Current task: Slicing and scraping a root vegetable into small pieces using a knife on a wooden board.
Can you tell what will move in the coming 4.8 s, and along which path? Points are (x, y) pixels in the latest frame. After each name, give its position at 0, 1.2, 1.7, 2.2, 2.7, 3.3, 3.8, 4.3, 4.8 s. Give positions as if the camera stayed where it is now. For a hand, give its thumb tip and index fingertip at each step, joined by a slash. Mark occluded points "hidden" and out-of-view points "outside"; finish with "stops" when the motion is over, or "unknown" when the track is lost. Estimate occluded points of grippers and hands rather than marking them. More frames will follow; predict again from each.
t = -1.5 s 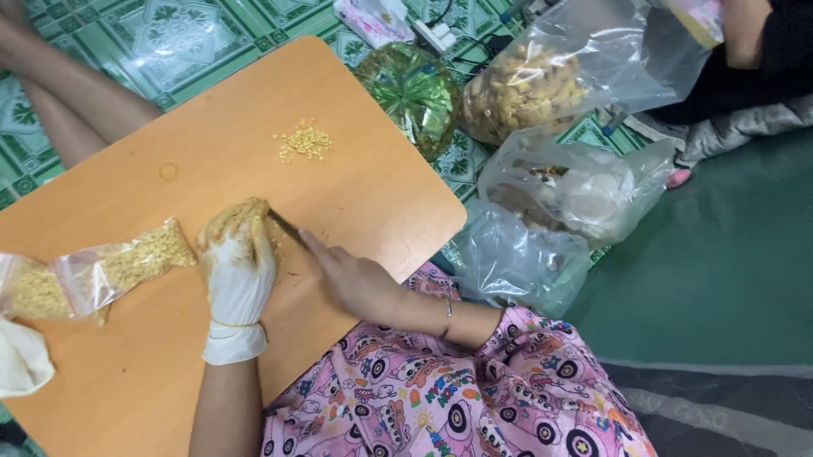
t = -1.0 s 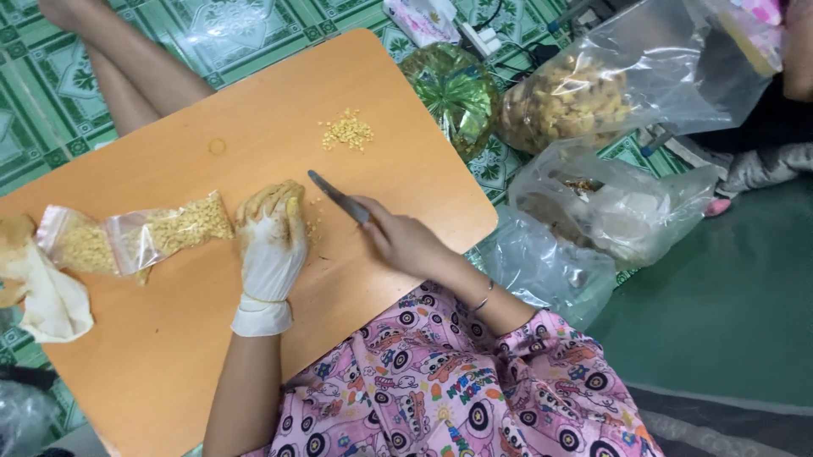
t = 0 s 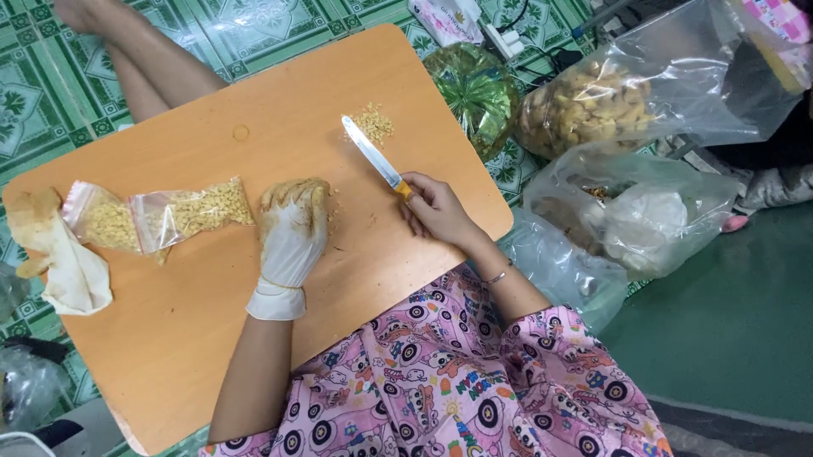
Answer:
small knife with yellow handle: (387, 173) (384, 190) (380, 177) stops
right hand: (416, 198)/(394, 187) (407, 200)/(385, 189) (382, 181)/(379, 176) (382, 178)/(380, 176) (383, 177)/(380, 176) (383, 176)/(380, 175) (385, 175)/(380, 175) stops

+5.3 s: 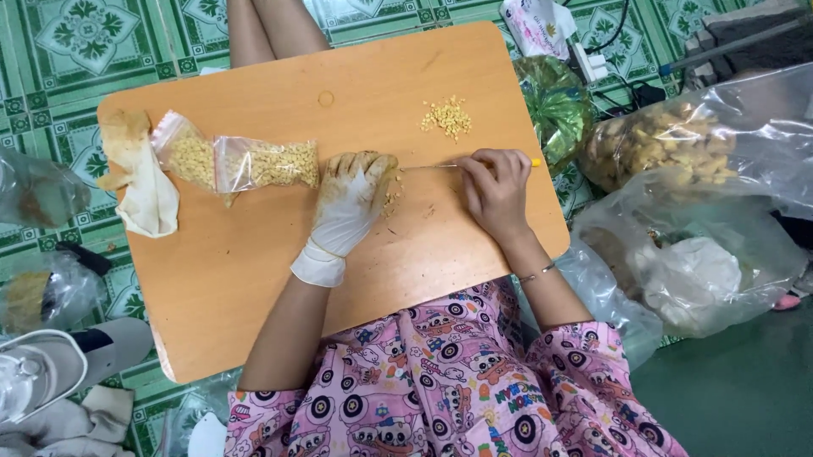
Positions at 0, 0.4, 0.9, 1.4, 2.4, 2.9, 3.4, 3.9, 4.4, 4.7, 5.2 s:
left hand: (393, 172)/(391, 150) (395, 180)/(392, 162) (397, 181)/(392, 171) (397, 183)/(389, 176) (395, 174)/(395, 161) (402, 168)/(390, 155) (394, 170)/(391, 150) (385, 167)/(392, 147) (399, 176)/(399, 154) (399, 173)/(390, 142) (395, 174)/(380, 141)

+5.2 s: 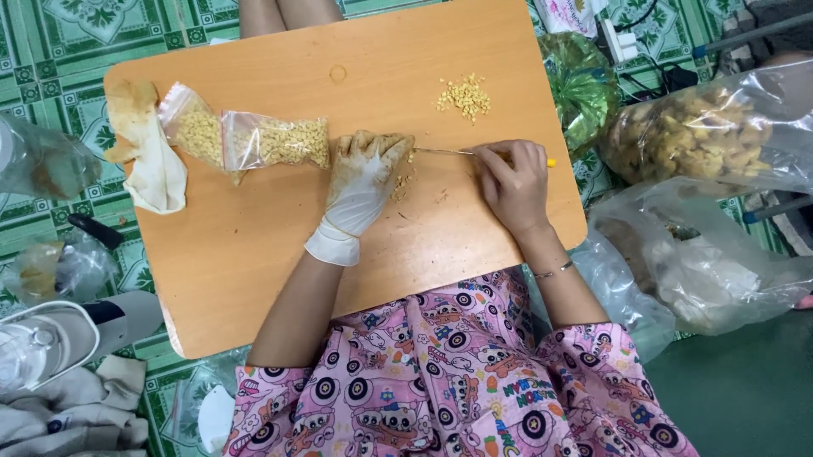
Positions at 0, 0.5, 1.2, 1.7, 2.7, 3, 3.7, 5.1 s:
small knife with yellow handle: (476, 154) (476, 158) (478, 153) (488, 133) (475, 144) (469, 143) (462, 178) (468, 178)
left hand: (409, 158)/(395, 123) (412, 168)/(407, 136) (387, 160)/(401, 130) (389, 159)/(402, 134) (389, 161)/(402, 138) (389, 161)/(402, 140) (394, 153)/(404, 116) (410, 164)/(410, 150)
right hand: (482, 157)/(476, 153) (476, 158)/(471, 155) (487, 155)/(482, 153) (501, 143)/(494, 137) (484, 159)/(489, 139) (480, 158)/(478, 142) (478, 194)/(474, 181) (488, 190)/(482, 181)

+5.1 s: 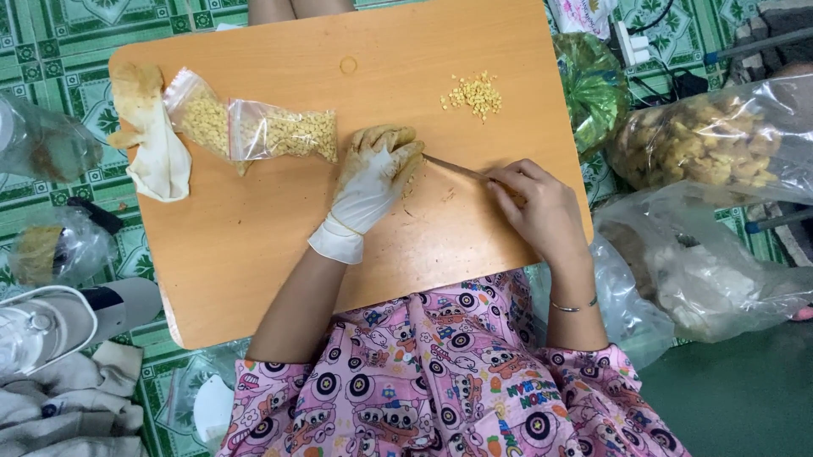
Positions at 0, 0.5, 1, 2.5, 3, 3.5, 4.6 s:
small knife with yellow handle: (478, 176) (479, 177) (480, 176) (492, 166) (488, 176) (497, 162) (496, 153)
right hand: (497, 189)/(491, 179) (498, 194)/(489, 183) (499, 189)/(493, 180) (502, 179)/(500, 172) (504, 187)/(505, 169) (513, 179)/(509, 170) (513, 178)/(509, 156)

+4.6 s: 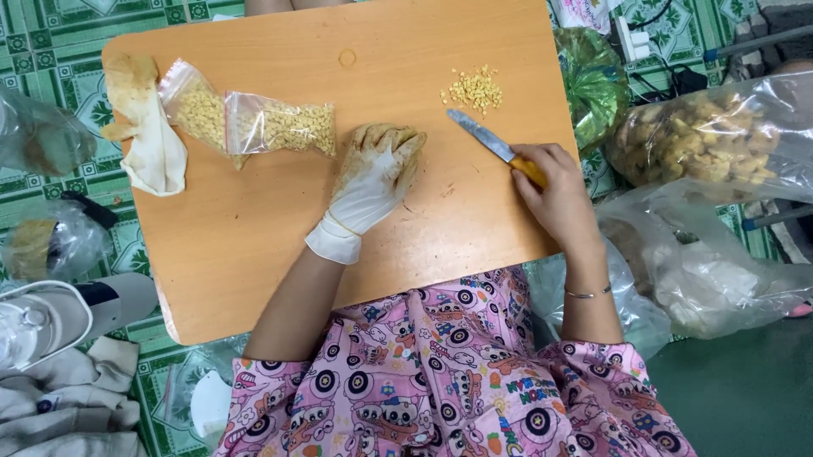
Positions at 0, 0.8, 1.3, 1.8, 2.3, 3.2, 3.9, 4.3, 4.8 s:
small knife with yellow handle: (499, 149) (499, 165) (500, 160) (490, 157) (464, 174) (466, 165) (467, 163) (458, 167) (471, 146)
left hand: (415, 160)/(422, 136) (383, 121)/(368, 79) (359, 137)/(362, 85) (362, 136)/(364, 79) (361, 135)/(365, 80) (361, 134)/(367, 79) stops
right hand: (516, 174)/(512, 151) (514, 190)/(507, 169) (521, 185)/(516, 164) (509, 184)/(506, 159) (486, 193)/(479, 169) (490, 187)/(486, 165) (489, 189)/(485, 165) (490, 194)/(477, 168) (499, 177)/(491, 152)

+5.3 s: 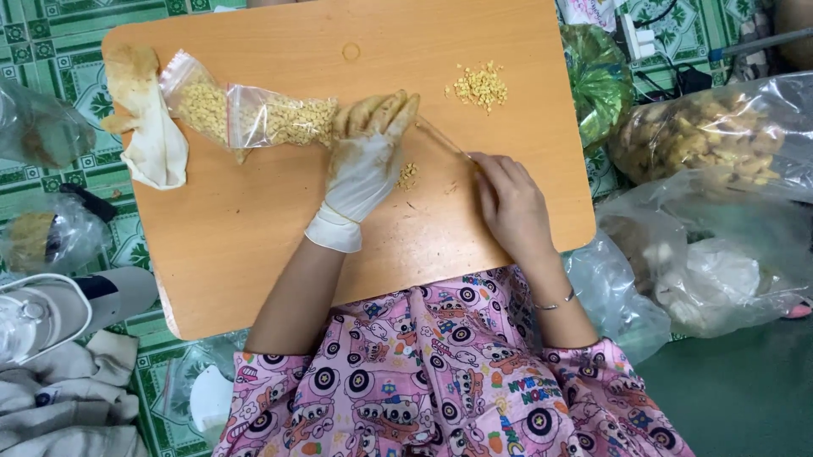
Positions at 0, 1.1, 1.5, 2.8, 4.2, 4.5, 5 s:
small knife with yellow handle: (462, 154) (453, 163) (453, 162) (464, 148) (477, 187) (493, 153) (476, 169)
left hand: (392, 130)/(422, 100) (401, 140)/(420, 102) (400, 139)/(422, 103) (398, 135)/(412, 100) (380, 135)/(393, 85) (378, 135)/(393, 85) (391, 133)/(409, 97)
right hand: (481, 175)/(471, 157) (457, 179)/(456, 164) (457, 180)/(456, 163) (476, 174)/(475, 156) (496, 201)/(486, 187) (513, 175)/(507, 157) (494, 185)/(489, 174)

